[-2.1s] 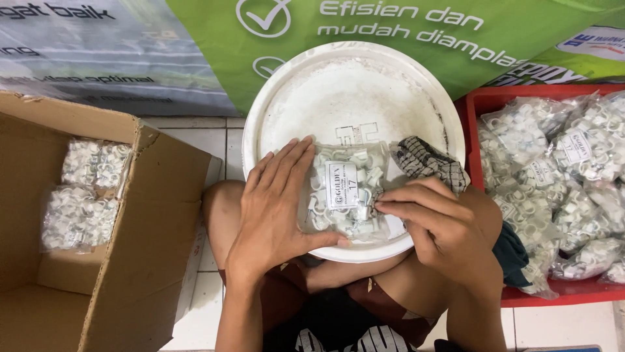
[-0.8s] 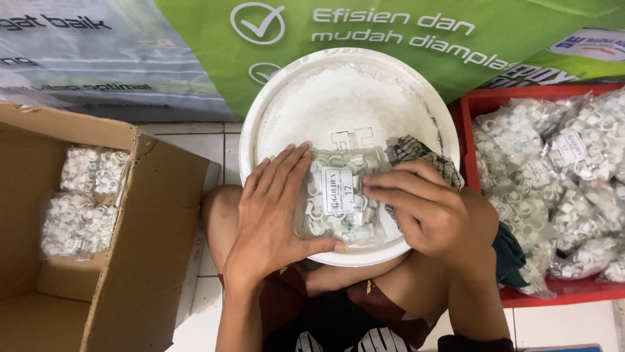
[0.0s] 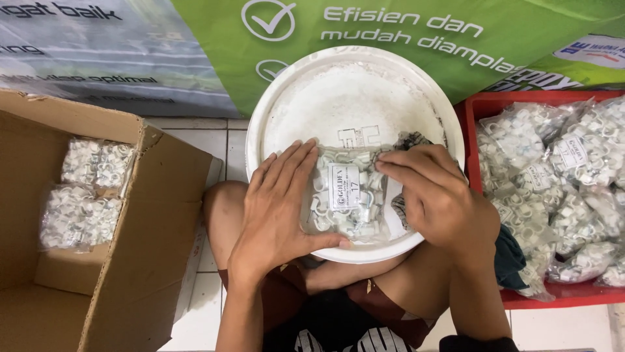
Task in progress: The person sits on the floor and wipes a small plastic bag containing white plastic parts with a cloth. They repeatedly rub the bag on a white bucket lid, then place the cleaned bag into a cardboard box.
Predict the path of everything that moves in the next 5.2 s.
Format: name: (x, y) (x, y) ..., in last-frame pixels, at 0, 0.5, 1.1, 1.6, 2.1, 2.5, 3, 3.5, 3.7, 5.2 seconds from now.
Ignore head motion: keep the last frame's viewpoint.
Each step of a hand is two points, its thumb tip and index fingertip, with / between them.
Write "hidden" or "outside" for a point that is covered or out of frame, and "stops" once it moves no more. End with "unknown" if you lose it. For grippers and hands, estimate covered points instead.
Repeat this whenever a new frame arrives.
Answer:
grey checkered cloth: (415, 166) (419, 164) (421, 173) (422, 163) (421, 162) (418, 160) (416, 161) (412, 165) (405, 169) (404, 174)
right hand: (413, 170)/(377, 167) (391, 177)/(367, 176) (371, 164)/(339, 162) (361, 161)/(329, 157) (371, 163)/(335, 163) (366, 182)/(332, 181) (354, 176)/(323, 174) (357, 207)/(320, 200) (330, 228)/(319, 214) (341, 229)/(328, 230)

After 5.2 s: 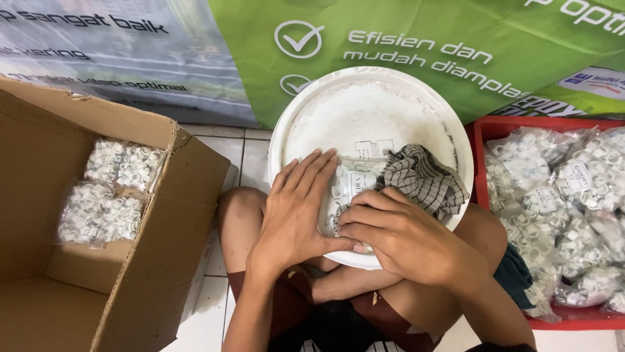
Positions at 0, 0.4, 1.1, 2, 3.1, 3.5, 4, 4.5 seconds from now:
grey checkered cloth: (419, 182) (422, 181) (431, 181) (436, 169) (436, 169) (437, 168) (437, 168) (432, 170)
right hand: (357, 232)/(345, 232) (369, 231)/(348, 232) (399, 231)/(382, 231) (424, 184)/(394, 176) (372, 177)/(340, 168) (376, 175)/(342, 166) (386, 181)/(355, 176) (372, 193)/(344, 188)

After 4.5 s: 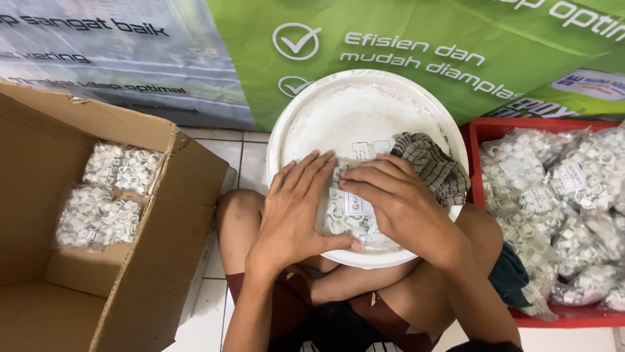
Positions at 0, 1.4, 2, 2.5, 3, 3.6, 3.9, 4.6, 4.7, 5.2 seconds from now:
grey checkered cloth: (428, 168) (427, 176) (440, 168) (429, 179) (427, 175) (441, 160) (436, 160) (429, 148) (425, 153) (427, 163)
left hand: (364, 249)/(334, 160) (365, 246)/(337, 158) (365, 246)/(337, 158) (364, 244)/(337, 159) (366, 243)/(337, 158) (364, 244)/(336, 158) (365, 245)/(335, 158) (363, 243)/(335, 159) (364, 240)/(336, 157) (371, 223)/(354, 184)
right hand: (369, 191)/(342, 187) (395, 232)/(370, 231) (414, 212)/(390, 194) (417, 245)/(393, 239) (408, 236)/(390, 227) (405, 211)/(387, 197) (403, 207)/(377, 200) (421, 179)/(395, 156) (440, 158)/(416, 140) (382, 218)/(393, 200)

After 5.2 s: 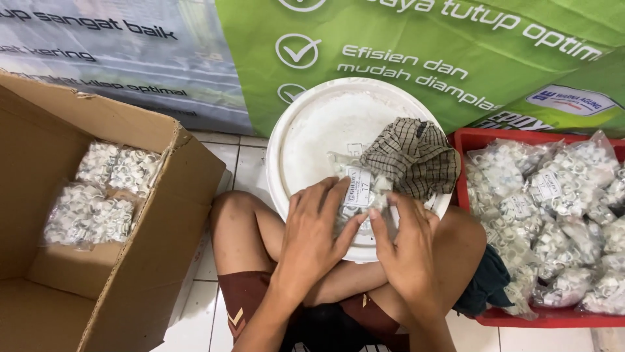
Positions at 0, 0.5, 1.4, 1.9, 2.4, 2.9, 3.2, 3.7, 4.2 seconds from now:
clear bag of white plastic clips: (359, 191) (382, 183) (342, 182) (351, 187) (351, 185) (351, 186) (350, 188) stops
grey checkered cloth: (412, 158) (412, 158) (398, 147) (413, 145) (419, 147) (420, 148) (421, 151) (416, 151) (413, 152)
left hand: (363, 215)/(348, 179) (368, 201)/(367, 169) (351, 218)/(318, 144) (358, 213)/(339, 147) (358, 212)/(341, 151) (359, 213)/(339, 151) (360, 215)/(330, 146) (359, 217)/(325, 147) (358, 218)/(325, 149)
right hand: (373, 212)/(383, 197) (375, 194)/(389, 176) (375, 172)/(371, 158) (381, 143)/(374, 133) (393, 177)/(366, 171) (384, 170)/(363, 161) (383, 166)/(363, 154) (367, 157)/(347, 152) (362, 177)/(337, 176)

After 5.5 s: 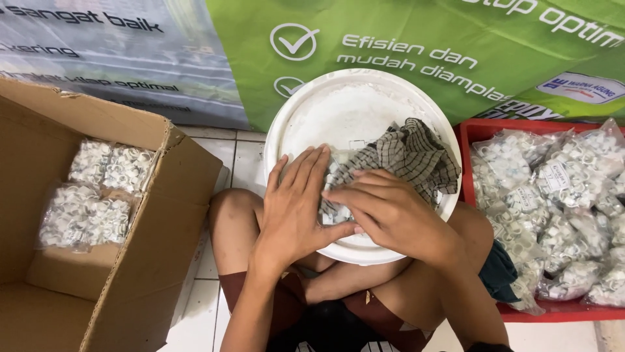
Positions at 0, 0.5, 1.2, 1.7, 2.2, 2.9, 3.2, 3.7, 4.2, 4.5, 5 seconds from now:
grey checkered cloth: (407, 161) (407, 165) (416, 169) (420, 168) (419, 168) (420, 168) (422, 171) (416, 173) (416, 173) (416, 167) (417, 167)
left hand: (363, 225)/(329, 150) (367, 229)/(329, 149) (368, 229)/(329, 149) (368, 229)/(330, 150) (368, 228)/(341, 153) (371, 223)/(337, 149) stops
right hand: (350, 204)/(330, 197) (368, 210)/(350, 201) (386, 217)/(376, 203) (393, 206)/(389, 188) (386, 220)/(374, 221) (389, 220)/(377, 217) (399, 225)/(385, 230) (376, 230)/(366, 236) (385, 227)/(373, 226) (371, 200)/(368, 193) (369, 200)/(359, 197)

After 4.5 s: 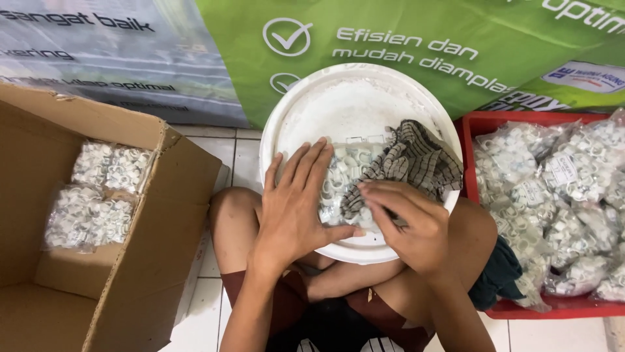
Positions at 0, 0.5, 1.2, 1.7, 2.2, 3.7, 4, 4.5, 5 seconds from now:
grey checkered cloth: (412, 165) (413, 165) (409, 167) (405, 172) (408, 178) (426, 164) (425, 155) stops
left hand: (362, 230)/(330, 148) (361, 229)/(330, 149) (357, 229)/(329, 151) (351, 235)/(329, 152) (347, 232)/(329, 151) (360, 228)/(330, 150) stops
right hand: (367, 199)/(363, 192) (365, 199)/(354, 196) (340, 208)/(339, 207) (335, 206)/(337, 203) (344, 225)/(338, 225) (386, 200)/(381, 193) (382, 173)/(377, 168) (371, 167)/(366, 161) (355, 169)/(349, 164)

